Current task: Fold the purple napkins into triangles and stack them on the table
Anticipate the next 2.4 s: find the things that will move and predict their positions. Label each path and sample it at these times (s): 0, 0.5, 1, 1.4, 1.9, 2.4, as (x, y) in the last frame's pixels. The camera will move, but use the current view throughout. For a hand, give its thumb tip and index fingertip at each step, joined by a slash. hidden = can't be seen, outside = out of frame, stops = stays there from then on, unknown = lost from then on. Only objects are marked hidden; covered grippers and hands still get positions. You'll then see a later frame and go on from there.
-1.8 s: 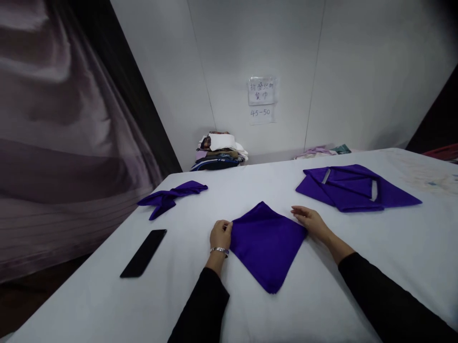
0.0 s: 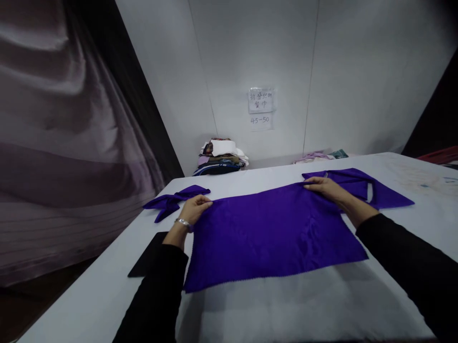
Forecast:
purple napkin: (268, 235) (270, 241) (266, 240) (263, 237) (262, 240) (258, 221)
left hand: (215, 203)/(211, 204) (236, 237)/(235, 233) (243, 271)/(242, 275) (254, 279)/(251, 258) (219, 225)/(223, 226) (218, 177)/(216, 176)
right hand: (304, 187)/(304, 185) (295, 215)/(292, 212) (303, 256)/(304, 263) (301, 243)/(307, 251) (294, 232)/(288, 220) (272, 167)/(270, 163)

